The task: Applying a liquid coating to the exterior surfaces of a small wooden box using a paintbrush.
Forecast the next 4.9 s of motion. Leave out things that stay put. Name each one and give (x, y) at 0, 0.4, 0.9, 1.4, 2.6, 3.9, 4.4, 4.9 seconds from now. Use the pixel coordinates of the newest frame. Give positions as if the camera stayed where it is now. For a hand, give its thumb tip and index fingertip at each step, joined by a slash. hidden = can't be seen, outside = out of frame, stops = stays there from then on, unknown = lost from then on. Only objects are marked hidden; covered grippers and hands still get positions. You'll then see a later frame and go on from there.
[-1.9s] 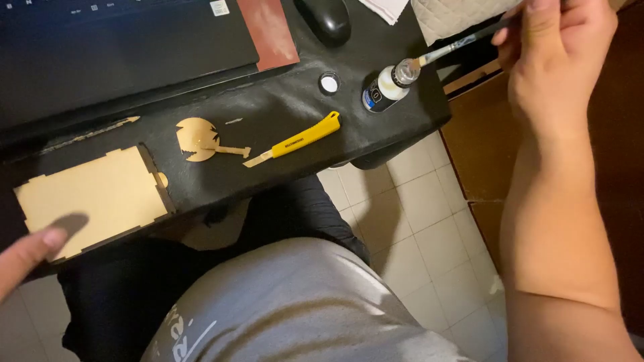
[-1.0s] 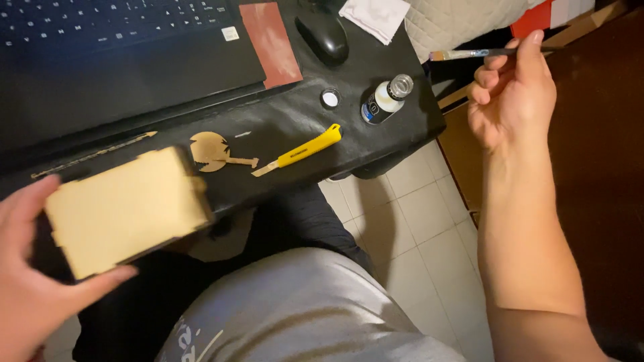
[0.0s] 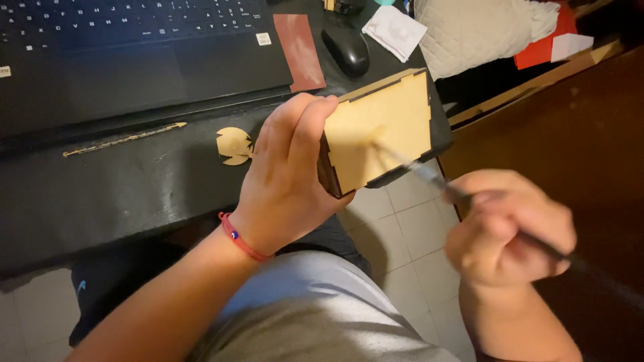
small wooden box: (376, 132) (385, 127) (378, 121) (369, 123) (372, 107) (211, 107) (213, 108) (244, 123)
black-handled paintbrush: (493, 213) (448, 252) (479, 228) (486, 209) (456, 261) (470, 67) (489, 69) (512, 76)
left hand: (353, 154)/(332, 103) (358, 162)/(338, 99) (354, 147)/(335, 93) (372, 144)/(331, 99) (366, 158)/(309, 86) (238, 163)/(127, 97) (237, 167)/(126, 97) (259, 182)/(172, 105)
right hand: (494, 219)/(479, 209) (441, 241)/(427, 230) (469, 207)/(457, 207) (471, 192)/(458, 190) (457, 250)/(434, 244) (454, 65)/(454, 76) (486, 54)/(477, 70) (541, 54)/(520, 70)

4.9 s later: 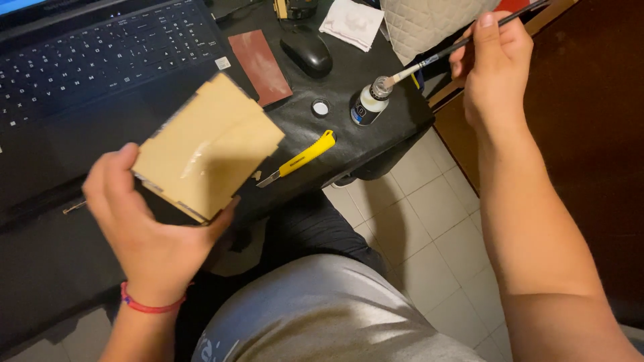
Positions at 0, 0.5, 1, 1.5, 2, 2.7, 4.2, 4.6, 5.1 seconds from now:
small wooden box: (206, 149) (266, 158) (297, 147) (289, 155) (263, 149) (99, 213) (30, 304) (33, 304) (46, 300)
black-handled paintbrush: (466, 41) (470, 45) (405, 147) (417, 136) (363, 244) (189, 332) outside outside (106, 311)
left hand: (233, 201)/(130, 149) (274, 204)/(209, 146) (306, 193)/(238, 136) (305, 208)/(215, 144) (274, 190)/(176, 147) (161, 244)/outside (76, 327)/outside (80, 326)/outside (102, 319)/outside
right hand: (487, 13)/(473, 32) (495, 21)/(477, 41) (407, 136)/(401, 140) (434, 136)/(424, 132) (350, 249)/(347, 219) (153, 333)/(173, 295) outside outside (80, 339)/(138, 291)

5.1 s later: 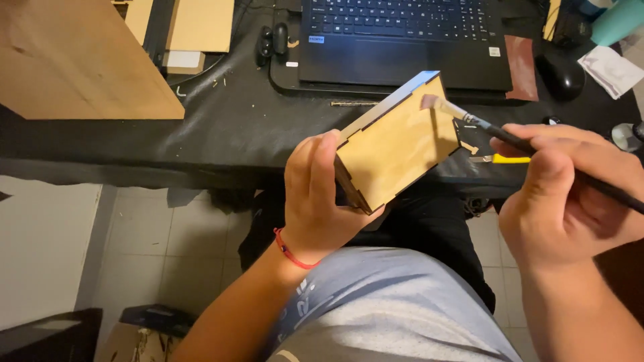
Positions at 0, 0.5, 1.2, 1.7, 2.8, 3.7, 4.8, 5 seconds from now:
small wooden box: (396, 142) (403, 146) (408, 155) (409, 154) (395, 210) (402, 229) (428, 201) (441, 202)
black-handled paintbrush: (533, 151) (503, 233) (611, 197) (560, 261) outside outside outside outside
left hand: (386, 180)/(335, 139) (384, 187)/(339, 137) (394, 200)/(333, 139) (396, 202)/(335, 138) (367, 257)/(310, 160) (367, 277)/(319, 182) (409, 249)/(339, 200) (418, 242)/(360, 205)
right hand: (547, 152)/(540, 153) (471, 210)/(470, 198) (604, 162)/(567, 169) (525, 245)/(518, 230) outside outside outside outside

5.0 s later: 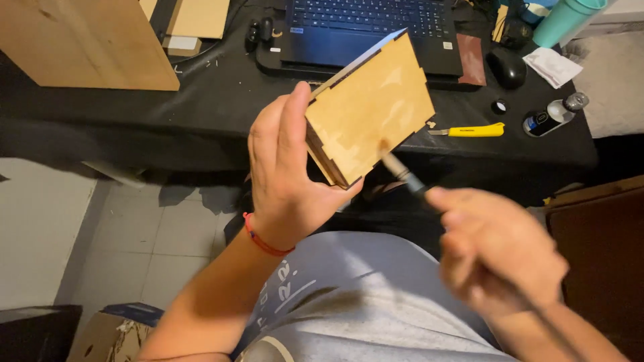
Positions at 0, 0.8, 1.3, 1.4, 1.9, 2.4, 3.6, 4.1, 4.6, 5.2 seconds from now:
black-handled paintbrush: (478, 246) (501, 139) (509, 125) (517, 127) (505, 226) (497, 215) (475, 236) (471, 234) (498, 159) (482, 186)
left hand: (361, 162)/(298, 93) (365, 168)/(299, 87) (367, 172)/(301, 95) (363, 172)/(301, 95) (357, 167)/(293, 90) (356, 164)/(293, 89) (361, 166)/(294, 90) (360, 168)/(298, 92) (362, 169)/(302, 98) (368, 176)/(306, 103)
right hand: (462, 234)/(454, 224) (540, 129)/(515, 139) (532, 108)/(508, 119) (546, 109)/(521, 116) (491, 222)/(477, 211) (491, 225)/(480, 216) (453, 229)/(435, 216) (456, 225)/(441, 213) (494, 176)/(468, 170) (469, 182)/(450, 176)

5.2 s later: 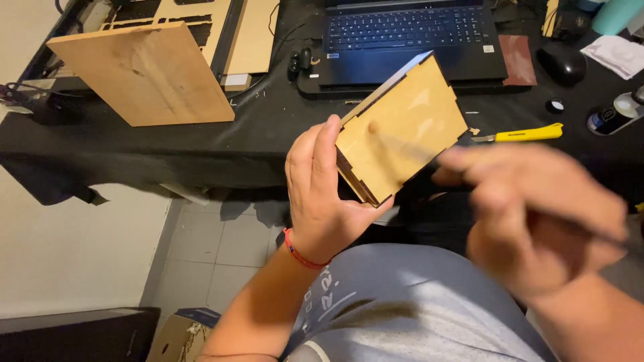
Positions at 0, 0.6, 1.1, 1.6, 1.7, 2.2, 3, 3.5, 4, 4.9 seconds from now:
small wooden box: (399, 129) (398, 128) (395, 130) (393, 127) (393, 127) (389, 123) (382, 117) (385, 116) (401, 120) (406, 121)
black-handled paintbrush: (503, 193) (486, 215) (542, 135) (532, 234) (577, 166) (511, 276) (566, 205) (582, 158) (545, 211) (556, 225)
left hand: (398, 186)/(332, 125) (398, 187)/(316, 129) (391, 182)/(310, 132) (390, 188)/(286, 118) (388, 187)/(288, 119) (385, 176)/(289, 116) (383, 174)/(286, 112) (384, 175)/(288, 115) (398, 178)/(309, 125) (393, 182)/(309, 113)
right hand: (487, 190)/(472, 184) (479, 194)/(461, 197) (529, 126)/(491, 137) (519, 216)/(505, 197) (572, 187)/(538, 171) (485, 250)/(481, 229) (549, 216)/(525, 219) (594, 184)/(547, 190) (517, 205)/(485, 200) (501, 208)/(483, 204)

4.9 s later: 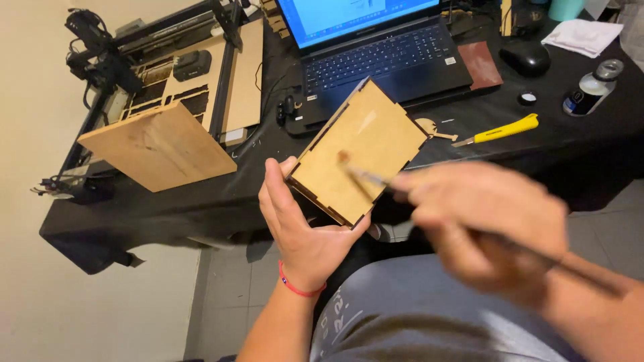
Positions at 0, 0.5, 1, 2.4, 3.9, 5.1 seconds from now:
small wooden box: (357, 153) (356, 156) (362, 157) (363, 162) (362, 156) (354, 172)
black-handled paintbrush: (473, 223) (517, 123) (447, 254) (461, 255) (486, 298) (544, 211)
left hand: (365, 204)/(269, 164) (365, 202)/(269, 168) (384, 215)/(278, 170) (365, 214)/(270, 167) (374, 206)/(275, 165) (363, 224)/(264, 179)
right hand: (425, 216)/(416, 215) (496, 102)/(480, 109) (442, 245)/(437, 240) (419, 242)/(409, 222) (434, 283)/(432, 274) (540, 197)/(511, 205)

